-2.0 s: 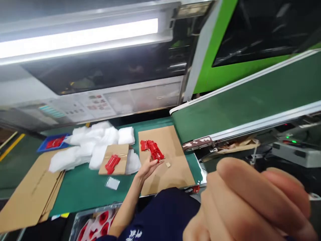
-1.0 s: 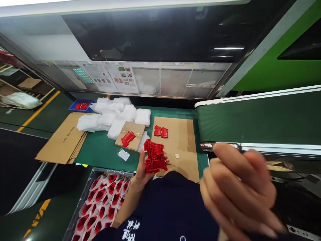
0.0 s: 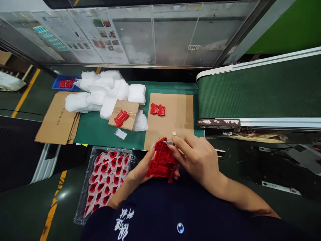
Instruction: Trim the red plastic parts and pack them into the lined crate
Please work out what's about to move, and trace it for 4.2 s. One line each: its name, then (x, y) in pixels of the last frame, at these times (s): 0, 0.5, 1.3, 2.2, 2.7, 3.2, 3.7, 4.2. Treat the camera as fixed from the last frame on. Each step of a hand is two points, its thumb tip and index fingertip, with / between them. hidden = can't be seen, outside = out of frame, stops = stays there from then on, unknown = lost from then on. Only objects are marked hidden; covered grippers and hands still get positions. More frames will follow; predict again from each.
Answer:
red plastic housing part: (162, 161) (165, 166) (159, 169) (159, 161) (167, 155) (176, 151) (187, 157) (185, 159)
trimming knife: (171, 143) (175, 149) (166, 147) (168, 143) (186, 130) (196, 135) (222, 148) (215, 145)
left hand: (154, 146)/(180, 161) (158, 151)/(182, 157) (151, 153)/(177, 167) (154, 146)/(179, 155) (163, 138)/(185, 148) (180, 132)/(197, 153) (190, 139)/(203, 159) (188, 140)/(203, 163)
right hand: (172, 145)/(174, 145) (176, 150)/(178, 150) (166, 148)/(169, 147) (167, 142)/(171, 143) (181, 132)/(179, 124) (191, 135)/(186, 132) (210, 140)/(201, 141) (202, 140)/(197, 145)

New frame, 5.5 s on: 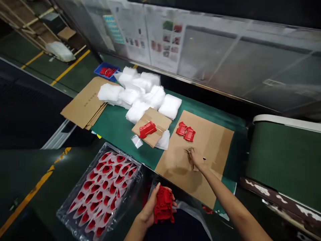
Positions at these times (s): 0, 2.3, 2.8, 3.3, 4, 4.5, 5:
red plastic housing part: (164, 204) hidden hidden (192, 191) outside (180, 204) (178, 174)

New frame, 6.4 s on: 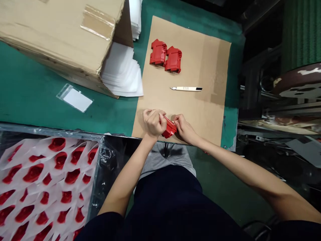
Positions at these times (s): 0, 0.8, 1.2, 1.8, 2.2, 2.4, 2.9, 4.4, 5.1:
red plastic housing part: (169, 128) (170, 129) (169, 129) (168, 130) (168, 130) (169, 130) (170, 130) (163, 132) (158, 123)
left hand: (161, 116)/(167, 118) (162, 116)/(167, 119) (161, 116)/(166, 119) (161, 116)/(166, 119) (161, 116)/(166, 119) (162, 116)/(166, 119) (161, 116)/(167, 119) (157, 124)/(164, 117) (159, 130)/(146, 114)
right hand: (176, 123)/(176, 124) (177, 123)/(177, 125) (175, 123)/(174, 125) (175, 128)/(173, 129) (175, 130)/(171, 129) (175, 131)/(173, 131) (177, 126)/(176, 128) (172, 134)/(168, 133) (164, 134)/(160, 132)

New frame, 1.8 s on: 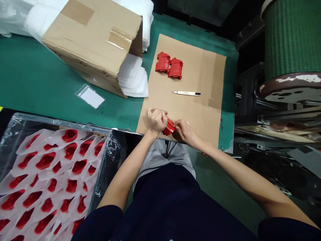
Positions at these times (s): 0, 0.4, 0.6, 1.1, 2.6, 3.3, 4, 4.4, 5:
red plastic housing part: (169, 127) (169, 126) (169, 126) (170, 127) (164, 128) (159, 121) (165, 122) (167, 122) (167, 123)
small beige pad: hidden hidden hidden (177, 124) hidden hidden hidden (171, 125) (171, 118)
left hand: (163, 113)/(167, 117) (163, 113)/(167, 117) (163, 113)/(167, 117) (163, 113)/(168, 117) (159, 121)/(166, 116) (160, 127)/(149, 112) (164, 129)/(166, 116) stops
right hand: (175, 124)/(173, 127) (175, 126)/(171, 126) (175, 127)/(173, 128) (176, 124)/(176, 125) (172, 129)/(169, 130) (165, 131)/(161, 129) (171, 117)/(166, 115) (174, 123)/(170, 120) (174, 121)/(171, 117)

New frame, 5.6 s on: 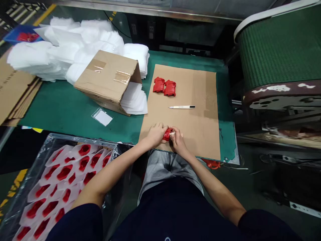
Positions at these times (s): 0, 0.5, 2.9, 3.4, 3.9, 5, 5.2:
red plastic housing part: (168, 134) (165, 134) (284, 157) (258, 168) (229, 180) (206, 197) (203, 182)
small beige pad: (172, 135) hidden (186, 127) stops
white foam pouch: hidden hidden hidden (135, 102) (137, 102) (222, 172) (209, 157)
right hand: (172, 132)/(169, 126) (167, 130)/(162, 124) (285, 158)/(289, 155) unknown

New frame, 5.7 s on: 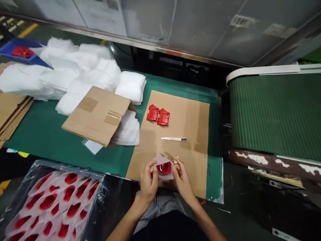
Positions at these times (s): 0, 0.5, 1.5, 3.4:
red plastic housing part: (164, 167) (162, 173) (53, 202) (57, 187)
white foam pouch: (164, 164) (161, 169) (53, 202) (57, 187)
left hand: (157, 168)/(157, 163) (158, 177)/(158, 167) (73, 191)/(81, 178) (25, 164)/(27, 164)
right hand: (174, 168)/(172, 160) (166, 181)/(163, 162) (71, 206)/(71, 196) (76, 192)/(73, 191)

